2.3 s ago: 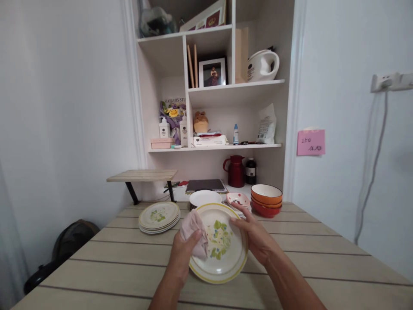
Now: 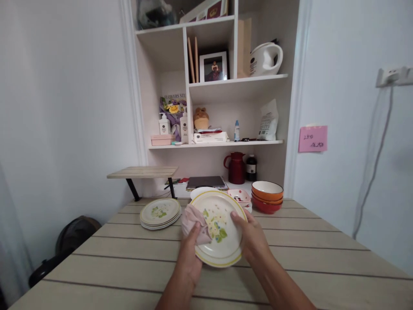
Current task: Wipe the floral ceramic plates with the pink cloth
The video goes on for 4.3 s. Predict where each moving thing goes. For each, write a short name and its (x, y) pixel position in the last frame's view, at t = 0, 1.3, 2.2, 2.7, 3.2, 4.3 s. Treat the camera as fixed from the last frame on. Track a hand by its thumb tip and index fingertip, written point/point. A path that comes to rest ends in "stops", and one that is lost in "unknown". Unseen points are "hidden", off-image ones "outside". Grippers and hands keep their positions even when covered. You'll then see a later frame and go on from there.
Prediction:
floral plate with yellow rim: (217, 228) (214, 237) (217, 226) (212, 234) (219, 252) (211, 224)
pink cloth: (194, 224) (191, 225) (197, 225) (189, 223) (197, 232) (191, 224)
left hand: (202, 222)/(200, 214) (200, 225)/(198, 213) (206, 226)/(205, 218) (198, 224)/(197, 216) (203, 233)/(208, 227) (201, 223)/(197, 216)
right hand: (230, 212)/(232, 207) (225, 220)/(222, 209) (230, 215)/(235, 207) (226, 219)/(224, 205) (226, 230)/(219, 214) (224, 215)/(229, 205)

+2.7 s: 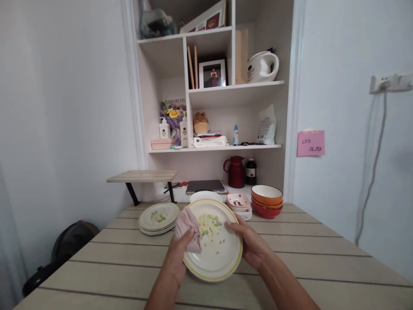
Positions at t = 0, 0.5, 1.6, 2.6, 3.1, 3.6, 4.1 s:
floral plate with yellow rim: (211, 239) (218, 258) (211, 229) (214, 248) (213, 247) (213, 244) (212, 232)
pink cloth: (188, 228) (196, 237) (191, 229) stops
left hand: (197, 229)/(196, 221) (203, 238)/(207, 232) (200, 228)/(197, 221) (198, 232)/(195, 219) (198, 231)/(197, 219) stops
right hand: (225, 224)/(223, 210) (225, 235)/(219, 218) (224, 220)/(228, 209) (223, 228)/(221, 214) (224, 226)/(222, 214) (226, 224)/(227, 210) (225, 222)/(231, 211)

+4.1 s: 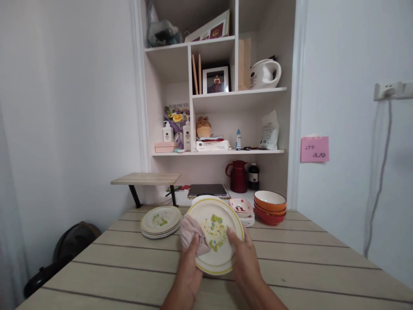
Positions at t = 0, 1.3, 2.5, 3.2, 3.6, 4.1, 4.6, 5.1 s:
floral plate with yellow rim: (214, 237) (219, 253) (219, 252) (220, 233) (214, 237) (217, 256) (222, 236) (220, 232)
left hand: (202, 233)/(202, 225) (202, 235)/(202, 226) (203, 240)/(203, 226) (206, 233)/(209, 224) (199, 232)/(196, 221) (202, 241)/(204, 227) (208, 235)/(214, 230) (212, 237)/(210, 228)
right hand: (227, 227)/(234, 216) (231, 226)/(231, 215) (231, 230)/(226, 215) (234, 223)/(241, 216) (227, 230)/(225, 216) (229, 228)/(227, 216) (237, 222)/(244, 214) (234, 224)/(237, 219)

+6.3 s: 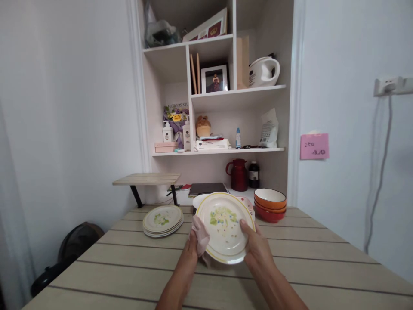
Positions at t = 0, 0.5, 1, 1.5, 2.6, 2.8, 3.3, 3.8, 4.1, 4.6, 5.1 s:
floral plate with yellow rim: (225, 228) (221, 232) (209, 234) (217, 247) (216, 240) (217, 235) (208, 231) (212, 241) (213, 243) (212, 242) (215, 236)
pink cloth: (200, 234) (202, 249) (185, 238) (191, 239) (193, 240) (198, 243) (186, 234) (187, 236) (188, 236) (190, 236) (192, 236)
left hand: (194, 229)/(202, 223) (206, 237)/(209, 229) (193, 229)/(189, 220) (199, 236)/(196, 223) (201, 234)/(202, 228) (206, 236)/(207, 229) (196, 229)/(191, 219) (197, 233)/(194, 220) (198, 232)/(196, 221) (199, 232)/(200, 225) (201, 232)/(205, 226)
right hand: (239, 220)/(244, 215) (235, 219)/(237, 212) (225, 232)/(225, 215) (229, 227)/(227, 213) (228, 226)/(232, 218) (231, 224)/(236, 217) (223, 229)/(221, 215) (226, 226)/(218, 215) (226, 225)/(222, 217) (226, 225)/(227, 215) (228, 225)/(235, 214)

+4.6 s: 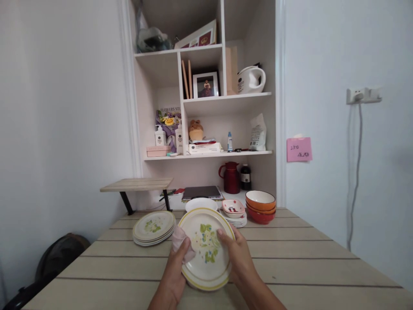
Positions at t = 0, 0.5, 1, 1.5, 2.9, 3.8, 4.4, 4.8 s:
floral plate with yellow rim: (205, 248) (207, 242) (204, 250) (207, 259) (205, 252) (211, 241) (212, 250) (213, 250)
left hand: (191, 239)/(192, 230) (193, 238)/(198, 231) (184, 238)/(184, 227) (189, 241)/(191, 231) (188, 239)/(188, 229) (194, 238)/(201, 230) (186, 236)/(198, 231) (191, 243)/(192, 232)
right hand: (218, 230)/(219, 220) (220, 230)/(227, 218) (217, 242)/(215, 217) (216, 235)/(215, 222) (215, 234)/(210, 226) (224, 228)/(229, 219) (223, 229)/(223, 218) (224, 228)/(222, 219)

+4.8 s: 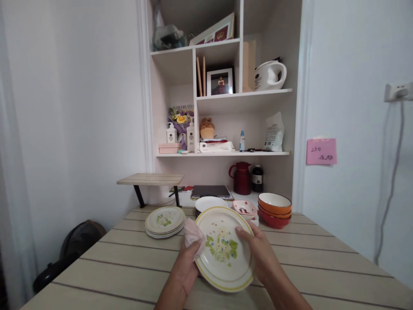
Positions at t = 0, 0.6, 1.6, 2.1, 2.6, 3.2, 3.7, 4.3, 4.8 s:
floral plate with yellow rim: (224, 248) (228, 247) (220, 238) (216, 247) (223, 255) (223, 253) (220, 240) (215, 244) (221, 247)
left hand: (203, 239)/(203, 228) (183, 230)/(205, 227) (202, 232)/(207, 227) (195, 233)/(190, 223) (203, 236)/(200, 227) (202, 235)/(200, 227) (203, 234)/(204, 228) (196, 231)/(194, 221) (204, 234)/(204, 226)
right hand: (236, 228)/(234, 219) (239, 227)/(236, 217) (237, 228)/(243, 218) (232, 236)/(233, 213) (232, 231)/(231, 222) (234, 229)/(237, 220) (235, 229)/(244, 222) (230, 233)/(228, 218) (236, 227)/(236, 219)

